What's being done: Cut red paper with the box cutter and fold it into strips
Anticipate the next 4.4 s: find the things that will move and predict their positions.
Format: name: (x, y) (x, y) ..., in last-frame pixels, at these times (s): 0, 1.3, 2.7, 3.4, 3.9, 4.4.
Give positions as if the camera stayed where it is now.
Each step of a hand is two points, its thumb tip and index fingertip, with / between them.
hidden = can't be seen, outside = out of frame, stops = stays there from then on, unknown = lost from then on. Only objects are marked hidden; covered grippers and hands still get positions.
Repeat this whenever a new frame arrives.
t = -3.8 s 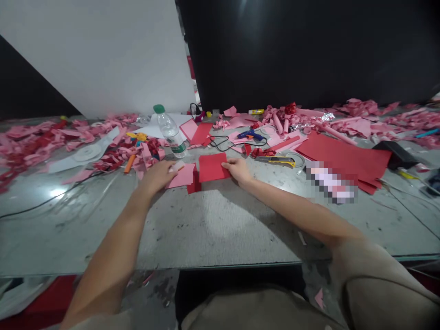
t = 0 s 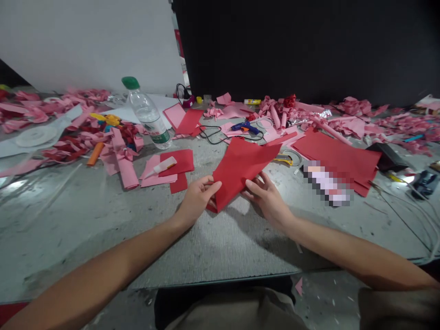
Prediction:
large red paper sheet: (239, 168) (226, 174) (230, 188) (225, 187) (225, 190) (226, 174)
left hand: (225, 182)/(219, 187) (223, 185)/(218, 183) (224, 185)/(224, 190) (219, 180)/(220, 184) (218, 180)/(219, 181) (217, 177)/(216, 186)
right hand: (245, 181)/(249, 171) (242, 177)/(237, 172) (232, 188)/(233, 185) (240, 174)/(240, 179) (246, 167)/(251, 177) (238, 175)/(240, 175)

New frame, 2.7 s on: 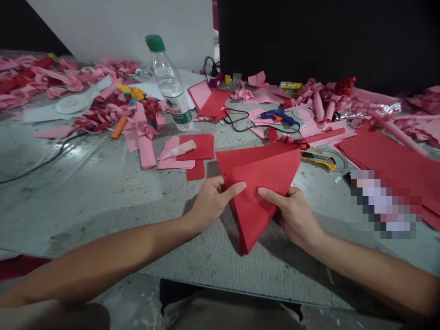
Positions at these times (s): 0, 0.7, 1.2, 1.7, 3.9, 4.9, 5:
large red paper sheet: (256, 188) (250, 185) (250, 188) (254, 170) (238, 146) (226, 135) (225, 132)
left hand: (249, 183)/(246, 187) (243, 176)/(243, 179) (242, 175)/(241, 175) (240, 171)/(237, 180) (220, 153)/(222, 152) (205, 143)/(211, 147) (204, 142)/(209, 147)
right hand: (258, 188)/(258, 184) (271, 172)/(268, 177) (279, 164)/(282, 178) (268, 172)/(268, 172) (242, 195)/(240, 198) (234, 211)/(235, 216) (235, 209)/(237, 218)

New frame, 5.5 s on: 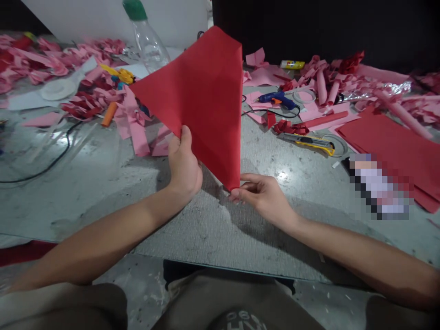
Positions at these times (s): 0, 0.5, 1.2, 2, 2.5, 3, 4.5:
large red paper sheet: (203, 101) (197, 102) (206, 111) (219, 124) (248, 149) (246, 149) (249, 152)
left hand: (185, 123)/(192, 122) (183, 122)/(188, 126) (186, 122)/(190, 126) (201, 131)/(205, 133) (227, 149)/(227, 162) (224, 148)/(225, 161) (229, 152)/(218, 167)
right hand: (230, 192)/(227, 185) (230, 195)/(231, 204) (228, 195)/(236, 208) (245, 178)/(241, 189) (264, 165)/(259, 169) (263, 166)/(257, 169) (279, 156)/(270, 173)

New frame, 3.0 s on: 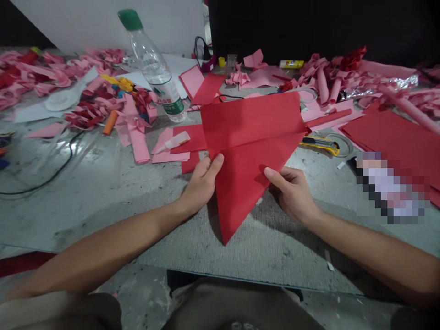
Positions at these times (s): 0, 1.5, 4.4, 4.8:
large red paper sheet: (246, 153) (250, 156) (232, 125) (222, 120)
left hand: (223, 153)/(226, 166) (230, 157)/(219, 172) (211, 150)/(216, 146) (207, 145)/(212, 143)
right hand: (264, 170)/(259, 174) (281, 159)/(272, 177) (243, 185)/(245, 200) (239, 189)/(247, 202)

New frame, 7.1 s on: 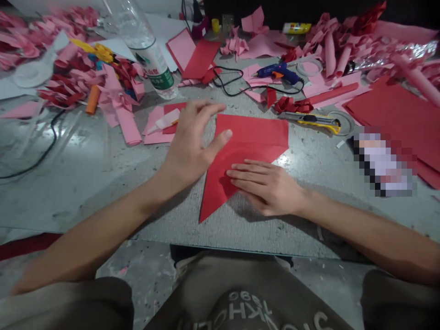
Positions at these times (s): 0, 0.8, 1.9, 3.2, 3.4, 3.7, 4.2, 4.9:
large red paper sheet: (241, 154) (239, 152) (234, 156) hidden hidden hidden (245, 148) (246, 193)
left hand: (228, 136)/(229, 117) (228, 242)/(226, 215) (198, 248)/(206, 238) unknown
right hand: (243, 194)/(224, 184) (243, 226)/(226, 197) (270, 186)/(258, 163) unknown

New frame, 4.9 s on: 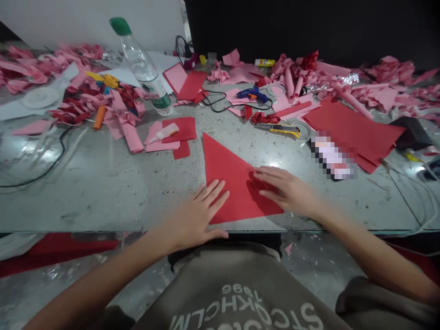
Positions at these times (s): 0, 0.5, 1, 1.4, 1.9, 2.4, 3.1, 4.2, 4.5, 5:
large red paper sheet: (232, 185) (232, 195) (232, 191) (233, 194) (231, 195) (225, 188) (224, 183) (238, 170) (230, 158) (230, 121)
left hand: (229, 237)/(229, 194) (240, 196)/(239, 170) (212, 156)/(211, 141) (220, 249)/(231, 209) (209, 229)/(228, 209) (211, 206)/(208, 204) (214, 212)/(230, 200) (223, 170)/(233, 145) (217, 153)/(213, 148) (262, 173)/(260, 159)
right hand: (260, 192)/(250, 176) (257, 211)/(250, 180) (256, 209)/(249, 179) (273, 236)/(268, 195) (263, 211)/(254, 187) (270, 211)/(261, 195) (266, 201)/(259, 183) (286, 166)/(284, 159) (333, 138)/(337, 126) (264, 132)/(258, 125)

